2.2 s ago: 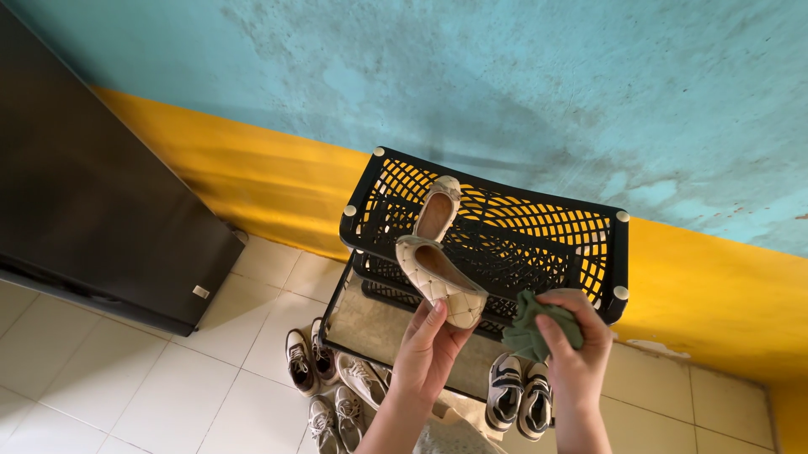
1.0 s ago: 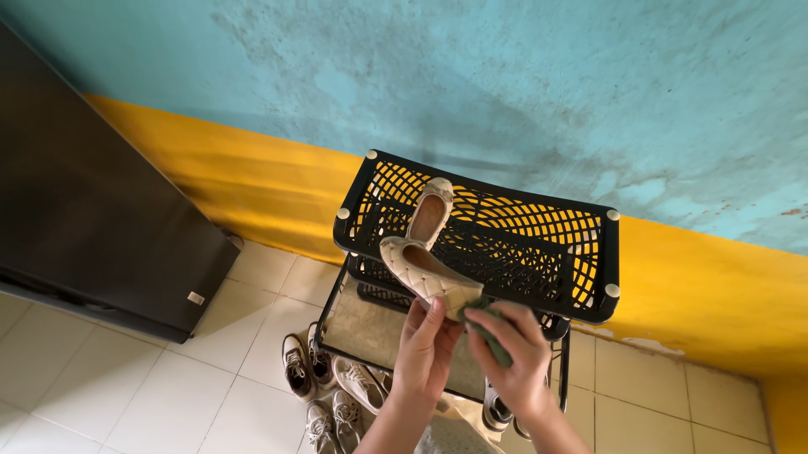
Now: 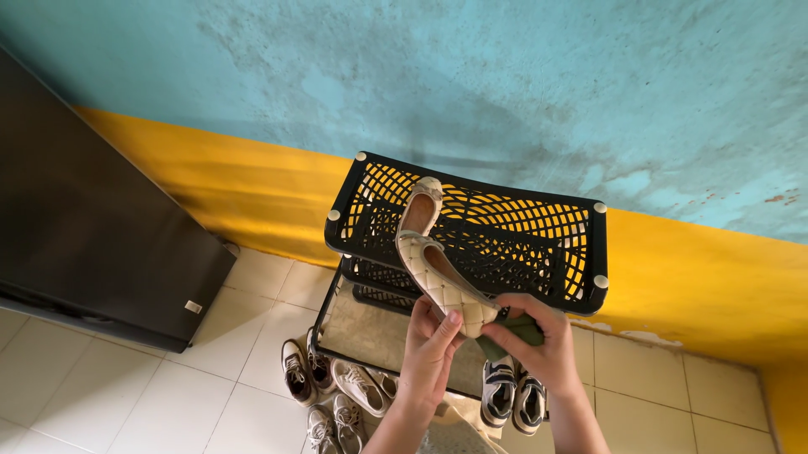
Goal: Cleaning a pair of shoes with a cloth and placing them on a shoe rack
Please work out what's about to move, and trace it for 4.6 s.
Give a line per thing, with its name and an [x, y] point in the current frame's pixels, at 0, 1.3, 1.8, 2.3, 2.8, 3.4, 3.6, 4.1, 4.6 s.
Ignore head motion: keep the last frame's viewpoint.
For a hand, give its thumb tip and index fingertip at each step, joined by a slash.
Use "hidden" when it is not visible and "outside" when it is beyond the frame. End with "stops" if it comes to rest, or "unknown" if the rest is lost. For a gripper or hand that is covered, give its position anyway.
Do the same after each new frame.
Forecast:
beige quilted ballet flat: [442, 285] [435, 279] [436, 281] [405, 275] [379, 223] [385, 222] [385, 213] [367, 200] [364, 198]
beige quilted ballet flat: [420, 209] [420, 209] [420, 209] [420, 209] [420, 209] [417, 214] [416, 215] [395, 205] [393, 206]
green cloth: [513, 335] [509, 330] [510, 338] [453, 332] [378, 275] [433, 280] [428, 276] [408, 266] [402, 265]
left hand: [456, 313]/[448, 292] [476, 322]/[433, 290] [457, 309]/[433, 285] [414, 298]/[411, 286] [353, 258]/[341, 226] [375, 260]/[374, 246] [373, 249]/[372, 239] [363, 234]/[358, 226] [360, 232]/[357, 223]
right hand: [485, 332]/[495, 307] [493, 323]/[493, 310] [495, 334]/[494, 322] [438, 321]/[436, 297] [367, 258]/[373, 258] [406, 259]/[416, 240] [399, 255]/[407, 245] [385, 246]/[388, 236] [375, 247]/[386, 228]

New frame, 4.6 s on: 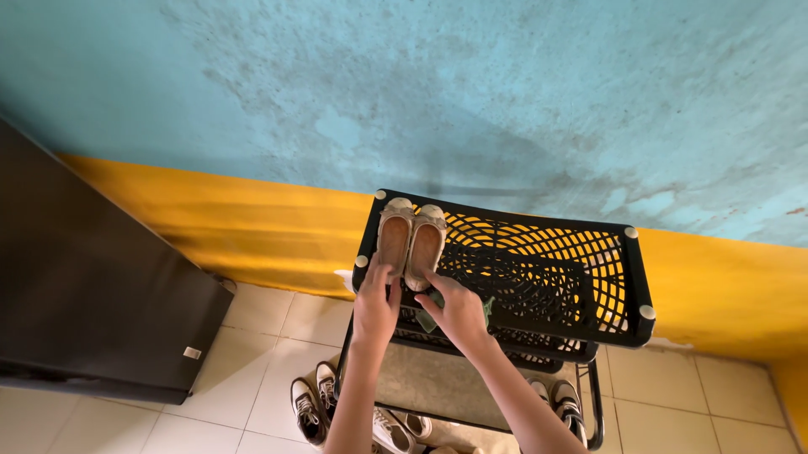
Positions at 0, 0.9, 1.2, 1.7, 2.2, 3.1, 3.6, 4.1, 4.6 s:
green cloth: [447, 313] [458, 383] [440, 381] [471, 411] [569, 437] [644, 452] outside outside outside
left hand: [397, 280]/[394, 270] [451, 362]/[444, 338] [438, 352]/[437, 354] [456, 379]/[452, 372] [535, 407]/[520, 394] outside/[539, 444] outside/[543, 443] outside outside
right hand: [417, 295]/[425, 274] [460, 365]/[455, 356] [447, 371]/[437, 364] [463, 403]/[468, 412] [569, 419]/[565, 422] [644, 426]/[628, 425] [641, 435]/[626, 441] outside outside

